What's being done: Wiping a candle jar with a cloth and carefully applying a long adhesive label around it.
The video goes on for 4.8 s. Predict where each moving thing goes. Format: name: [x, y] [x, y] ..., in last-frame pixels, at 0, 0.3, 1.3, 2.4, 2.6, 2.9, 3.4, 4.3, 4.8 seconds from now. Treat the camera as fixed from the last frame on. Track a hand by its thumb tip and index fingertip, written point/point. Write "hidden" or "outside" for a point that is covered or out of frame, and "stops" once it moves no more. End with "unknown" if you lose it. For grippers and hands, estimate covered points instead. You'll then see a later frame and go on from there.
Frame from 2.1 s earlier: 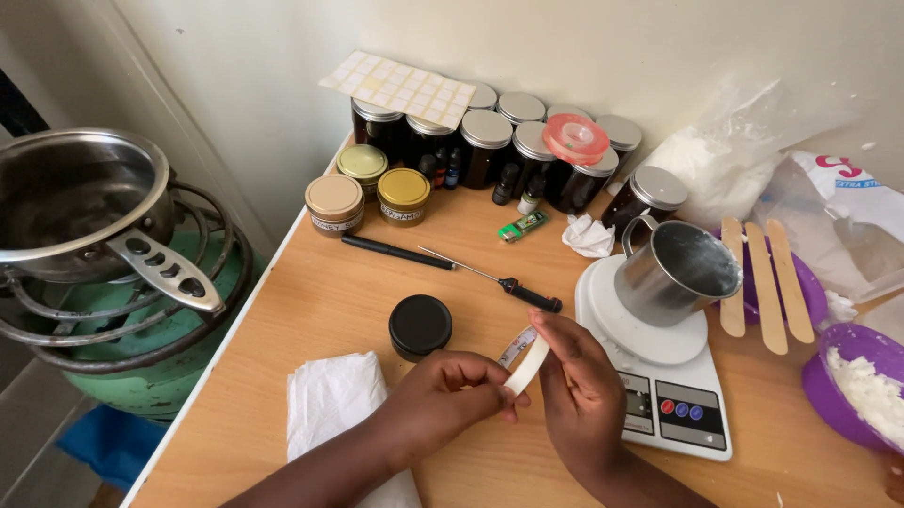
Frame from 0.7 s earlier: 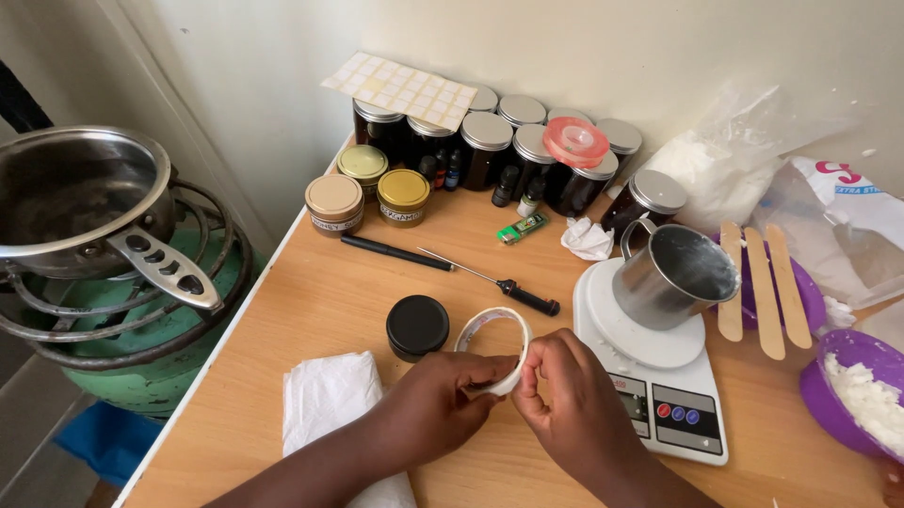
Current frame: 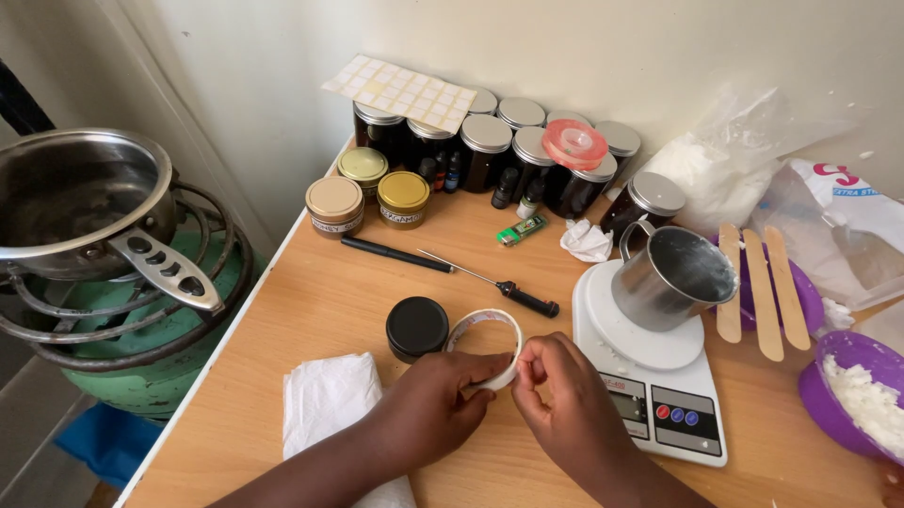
roll of white tape: [484, 350] [490, 349] [496, 349] [481, 350] [487, 355] [490, 357] [500, 365] [482, 354] [487, 370]
left hand: [484, 399]/[505, 397] [477, 401]/[515, 400] [490, 386]/[501, 400] [492, 384]/[492, 394] [490, 383]/[484, 406] [490, 386]/[487, 406] [492, 390]/[493, 414] [495, 393]/[466, 414] [486, 394]/[444, 404]
right hand: [528, 372]/[524, 371] [523, 383]/[525, 382] [535, 367]/[534, 352] [520, 377]/[513, 373] [520, 373]/[518, 376] [520, 374]/[517, 378] [522, 392]/[518, 389] [510, 394]/[509, 392] [502, 400]/[505, 394]

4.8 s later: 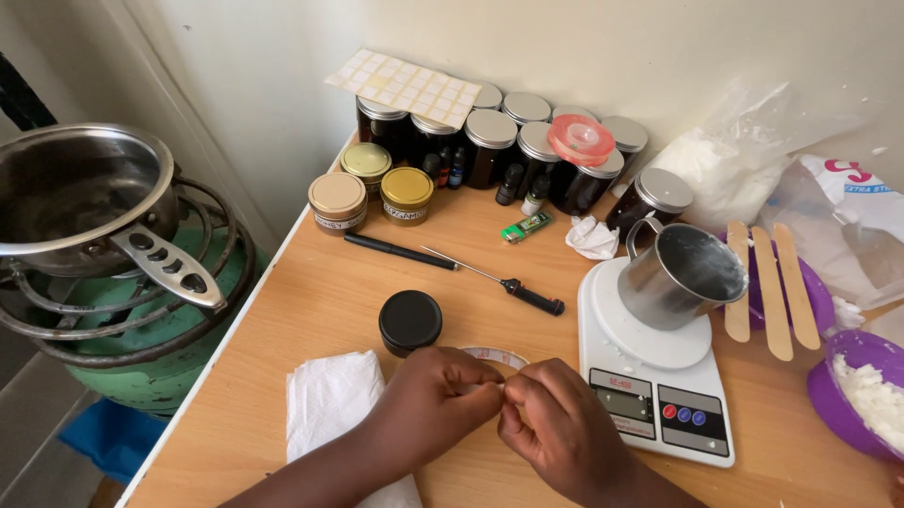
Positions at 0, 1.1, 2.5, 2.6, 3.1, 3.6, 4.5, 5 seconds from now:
roll of white tape: [493, 370] [502, 355] [514, 356] [515, 354] [510, 341] [498, 329] [500, 331] [484, 326]
left hand: [492, 394]/[449, 404] [504, 369]/[503, 399] [504, 378]/[498, 409] [503, 379]/[508, 408] [503, 366]/[514, 386] [489, 351]/[505, 374] [493, 351]/[505, 376] [509, 382]/[490, 350]
right hand: [507, 399]/[510, 393] [517, 391]/[519, 383] [525, 381]/[550, 376] [528, 383]/[554, 375] [521, 382]/[516, 372] [502, 382]/[498, 376] [519, 417]/[519, 425] [515, 390]/[515, 382]

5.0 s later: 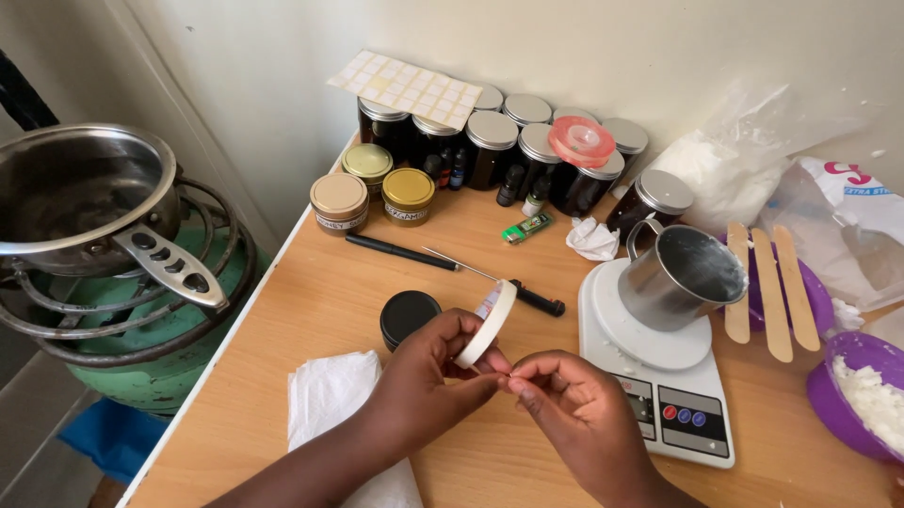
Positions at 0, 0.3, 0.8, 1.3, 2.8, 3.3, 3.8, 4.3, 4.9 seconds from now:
roll of white tape: [486, 325] [479, 325] [474, 320] [478, 316] [491, 344] [518, 347] [507, 357] [513, 354] [500, 347]
left hand: [511, 380]/[491, 349] [505, 369]/[495, 361] [502, 374]/[489, 349] [488, 352]/[500, 338] [519, 391]/[526, 405] [503, 364]/[523, 378] [504, 366]/[508, 392] [511, 373]/[524, 393] [498, 375]/[471, 398]
right hand: [516, 388]/[516, 381] [521, 391]/[526, 371] [532, 367]/[528, 367] [538, 403]/[526, 378] [544, 355]/[510, 354] [542, 356]/[538, 344] [534, 373]/[527, 360] [544, 364]/[545, 367] [531, 370]/[531, 324]

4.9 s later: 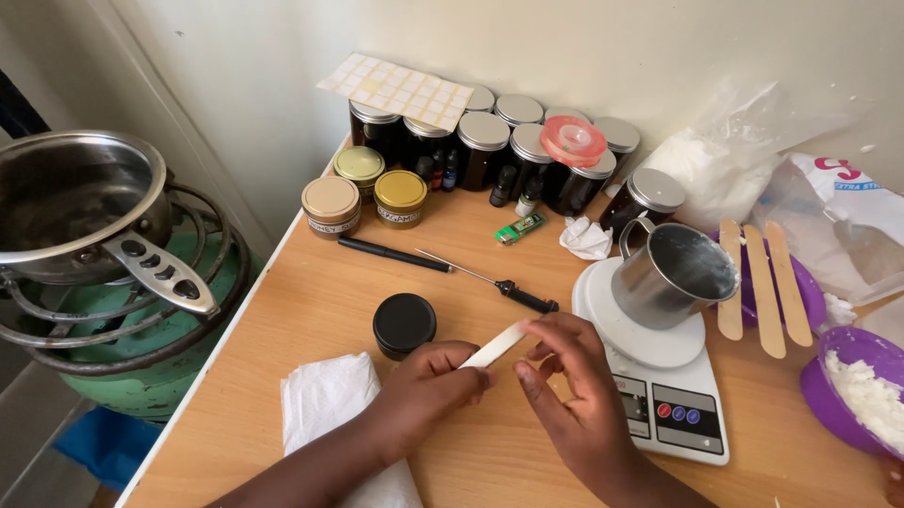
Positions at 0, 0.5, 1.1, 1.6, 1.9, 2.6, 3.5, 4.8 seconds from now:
roll of white tape: [493, 349] [511, 373] [514, 378] [507, 376] [508, 371] [488, 344] [476, 343] [474, 342]
left hand: [491, 376]/[465, 400] [498, 398]/[503, 421] [482, 398]/[467, 420] [479, 398]/[462, 419] [494, 401]/[527, 396] [502, 393]/[488, 415] [504, 379]/[496, 405] [505, 384]/[496, 390]
right hand: [523, 371]/[523, 325] [543, 363]/[512, 340] [544, 378]/[496, 361] [538, 379]/[492, 357] [553, 361]/[523, 336] [533, 364]/[528, 360] [544, 364]/[540, 363] [517, 377]/[518, 377]

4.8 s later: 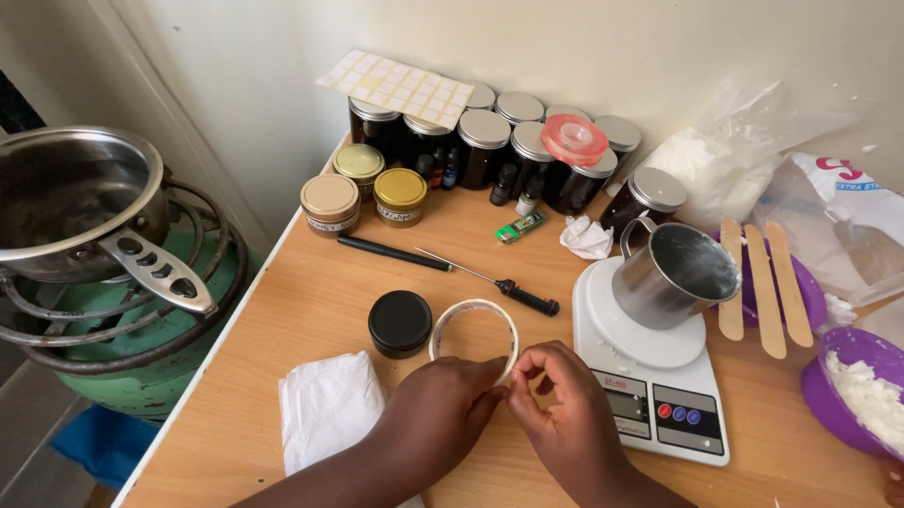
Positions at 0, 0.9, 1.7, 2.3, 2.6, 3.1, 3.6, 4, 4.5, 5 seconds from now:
roll of white tape: [475, 343] [479, 349] [477, 348] [480, 349] [488, 349] [498, 338] [531, 281] [510, 283] [508, 290] [511, 292]
short translucent strip of tape: hidden hidden [510, 367] [524, 353] [521, 353] [539, 336] hidden hidden hidden hidden
left hand: [505, 386]/[497, 392] [499, 380]/[498, 382] [498, 372]/[477, 401] [491, 362]/[475, 392] [486, 355]/[480, 384] [492, 347]/[466, 382] [530, 295]/[504, 324] [523, 303]/[484, 331] [537, 310]/[549, 321] [525, 316]/[532, 326]
right hand: [518, 379]/[518, 379] [524, 363]/[518, 367] [530, 368]/[529, 382] [546, 354]/[538, 360] [544, 356]/[535, 359] [573, 334]/[556, 326] [566, 277]/[567, 277] [547, 312]/[550, 303] [545, 320]/[547, 325] [535, 323]/[534, 320]

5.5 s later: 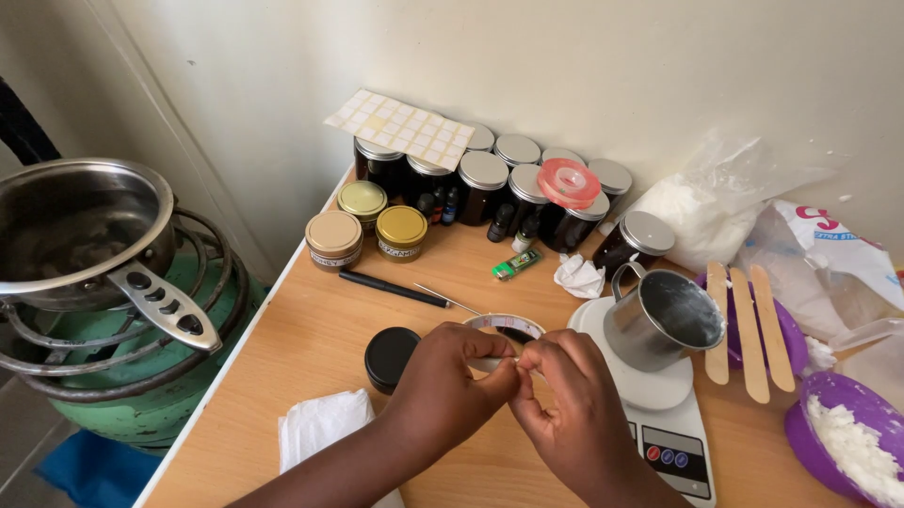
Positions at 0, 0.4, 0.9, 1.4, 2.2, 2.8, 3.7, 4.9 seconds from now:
roll of white tape: [503, 343] [502, 340] [500, 340] [507, 363] [495, 291] [497, 298] [499, 304] [497, 309]
short translucent strip of tape: hidden hidden hidden hidden [445, 428] [462, 406] hidden hidden
left hand: [513, 363]/[504, 391] [510, 354]/[511, 356] [499, 361]/[506, 375] [493, 368]/[477, 382] [483, 311]/[503, 314] [486, 318]/[506, 325] [515, 346]/[529, 324] [518, 357]/[535, 339]
right hand: [526, 374]/[525, 369] [525, 366]/[522, 352] [516, 369]/[516, 359] [521, 374]/[520, 368] [458, 415]/[431, 410] [477, 407]/[480, 407] [549, 348]/[554, 340] [545, 355]/[549, 341]

